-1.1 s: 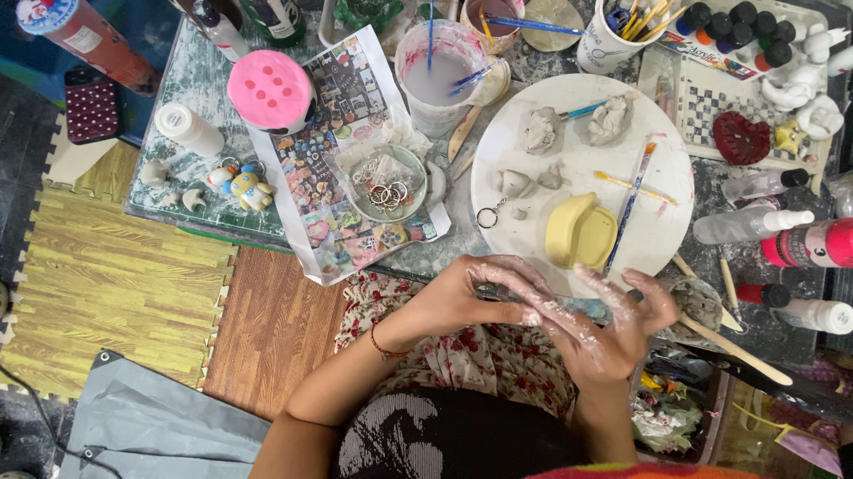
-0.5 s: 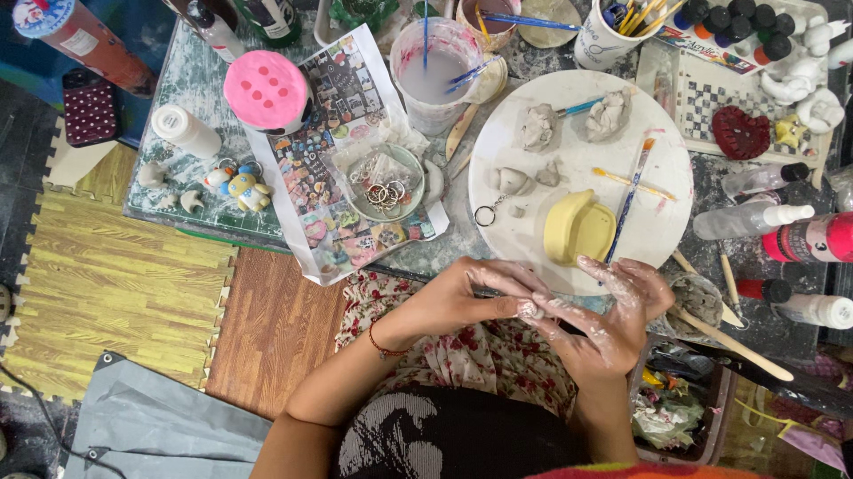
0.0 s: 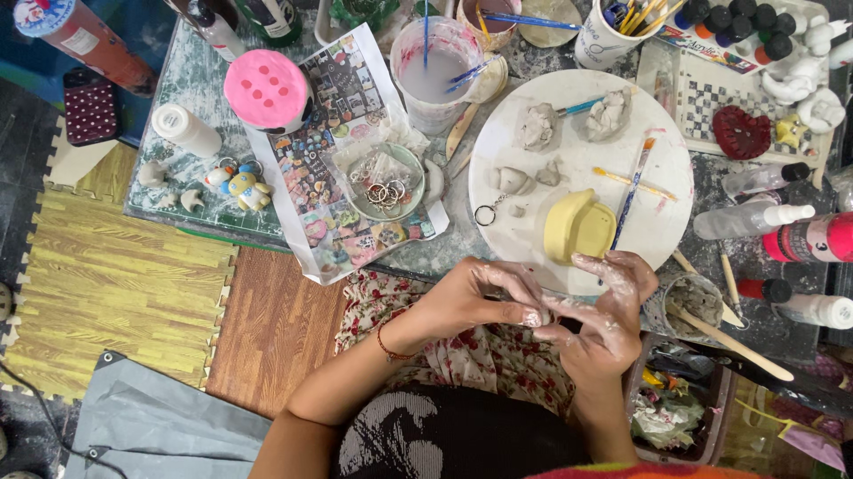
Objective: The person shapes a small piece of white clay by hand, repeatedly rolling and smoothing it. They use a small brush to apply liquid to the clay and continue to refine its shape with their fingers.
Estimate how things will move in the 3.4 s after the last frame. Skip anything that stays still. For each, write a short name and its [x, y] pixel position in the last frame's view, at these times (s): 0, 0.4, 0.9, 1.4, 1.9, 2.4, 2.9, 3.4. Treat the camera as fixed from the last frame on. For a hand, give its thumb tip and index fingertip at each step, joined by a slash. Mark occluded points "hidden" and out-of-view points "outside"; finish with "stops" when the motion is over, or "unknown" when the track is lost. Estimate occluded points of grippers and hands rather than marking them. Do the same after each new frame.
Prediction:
small piece of white clay: [540, 317] hidden hidden hidden [480, 281] [531, 306] [524, 287] [483, 262]
small yellow paintbrush: [633, 184] [633, 184] [633, 184] [633, 184] [633, 184] [633, 184] [633, 184] [704, 201]
left hand: [530, 319]/[536, 315] [476, 215]/[560, 206] [436, 201]/[515, 170] [438, 199]/[514, 173] [447, 202]/[524, 178] [525, 311]/[544, 299] [520, 293]/[519, 274] [476, 260]/[497, 290]
right hand: [526, 336]/[545, 309] [492, 317]/[502, 305] [488, 339]/[481, 279] [488, 359]/[482, 290] [488, 299]/[495, 273] [535, 308]/[549, 305] [647, 210]/[654, 196] [710, 207]/[716, 202]

